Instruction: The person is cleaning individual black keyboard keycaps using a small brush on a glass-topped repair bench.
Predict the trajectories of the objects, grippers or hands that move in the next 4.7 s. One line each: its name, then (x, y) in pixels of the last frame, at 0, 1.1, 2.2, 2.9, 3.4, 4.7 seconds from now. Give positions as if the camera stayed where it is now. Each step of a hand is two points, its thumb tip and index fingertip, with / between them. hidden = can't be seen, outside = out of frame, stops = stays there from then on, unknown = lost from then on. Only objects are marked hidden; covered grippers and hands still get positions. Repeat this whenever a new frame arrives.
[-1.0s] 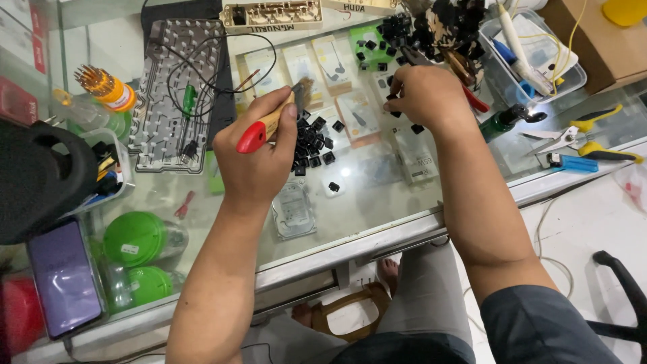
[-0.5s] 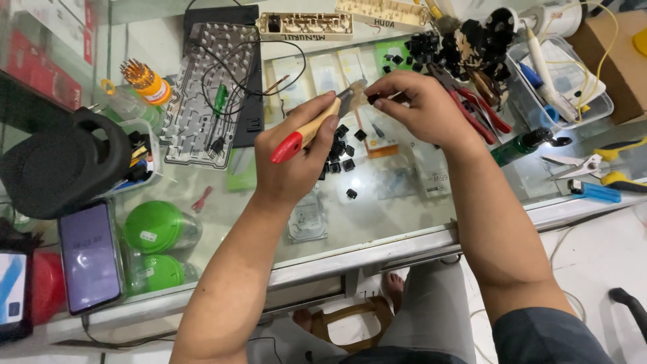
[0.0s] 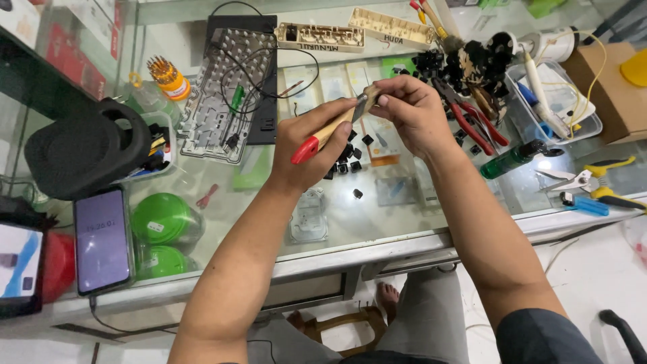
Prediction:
small wooden brush with red-tipped handle: (337, 123) (308, 117) (306, 121) (309, 122) (308, 121) (299, 118)
black keycap: (377, 98) (346, 105) stops
left hand: (349, 122)/(355, 106) (313, 106)/(330, 105) (314, 107)/(334, 107) (316, 108)/(333, 108) (318, 107)/(336, 105) (311, 98)/(328, 103)
right hand: (377, 98)/(374, 84) (349, 105)/(345, 90) (354, 106)/(351, 88) (355, 107)/(352, 89) (356, 106)/(352, 90) (351, 109)/(347, 91)

